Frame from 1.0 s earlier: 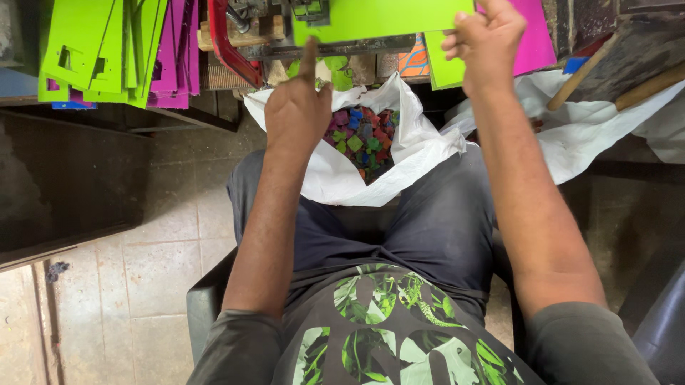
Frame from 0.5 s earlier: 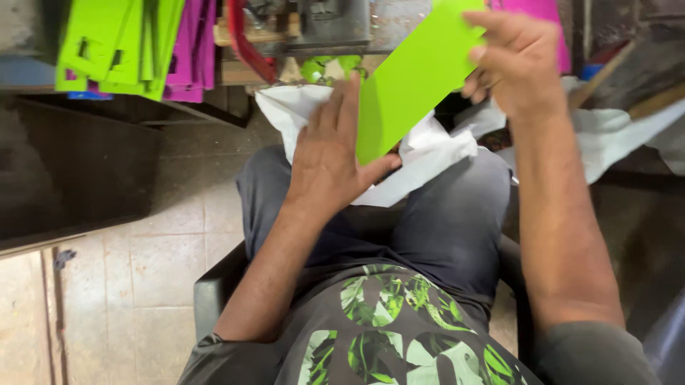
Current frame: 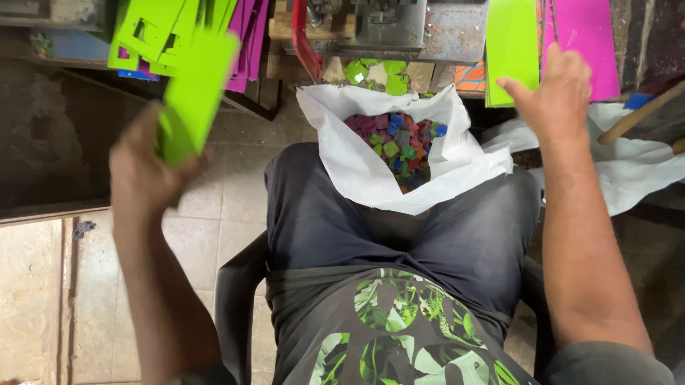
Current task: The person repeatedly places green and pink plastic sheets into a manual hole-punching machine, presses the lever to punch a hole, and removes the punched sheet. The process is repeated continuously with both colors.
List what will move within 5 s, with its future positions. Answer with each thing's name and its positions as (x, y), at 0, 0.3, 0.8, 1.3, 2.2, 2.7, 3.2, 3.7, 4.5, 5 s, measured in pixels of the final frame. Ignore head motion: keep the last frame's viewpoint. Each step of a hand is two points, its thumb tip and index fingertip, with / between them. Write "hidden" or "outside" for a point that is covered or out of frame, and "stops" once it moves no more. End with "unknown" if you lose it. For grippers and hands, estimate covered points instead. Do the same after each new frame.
green plastic sheet: (197, 96) outside stops
pink plastic sheet: (584, 34) (584, 34) (584, 34) (603, 50) (513, 30) (505, 27) (545, 22) (525, 44) (521, 63) (527, 70)
left hand: (211, 152)/(169, 114) (162, 20)/outside (373, 142)/(367, 121) (402, 158)/(398, 136) (420, 55)/(392, 24) (414, 93)/(407, 33) (437, 109)/(434, 43) (436, 172)/(438, 150) (413, 141)/(411, 129) (401, 141)/(397, 132)
right hand: (506, 84)/(545, 53) (493, 87)/(532, 69) (552, 70)/(593, 48) (566, 74)/(619, 46) (544, 56)/(564, 23) (552, 55)/(572, 42) (588, 45)/(601, 26) (547, 101)/(557, 86) (545, 86)/(587, 60) (547, 82)/(581, 57)

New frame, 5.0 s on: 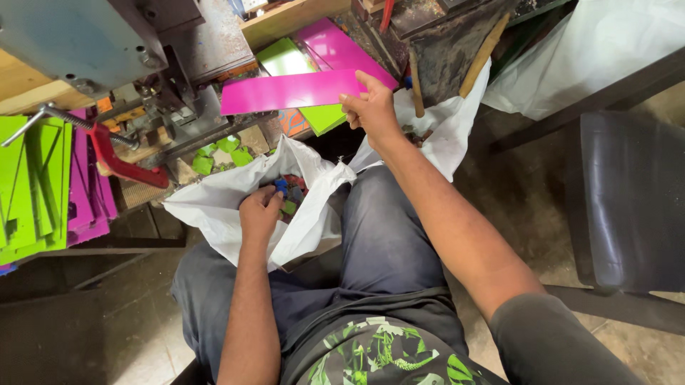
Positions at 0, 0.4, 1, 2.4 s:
pink plastic sheet: (296, 92) (294, 94) (280, 85) (275, 79)
left hand: (282, 193)/(278, 188) (283, 187)/(277, 181) (257, 145)/(229, 108) (259, 151)/(226, 108)
right hand: (342, 95)/(356, 71) (346, 94)/(358, 73) (340, 75)/(347, 50) (331, 77)/(338, 54)

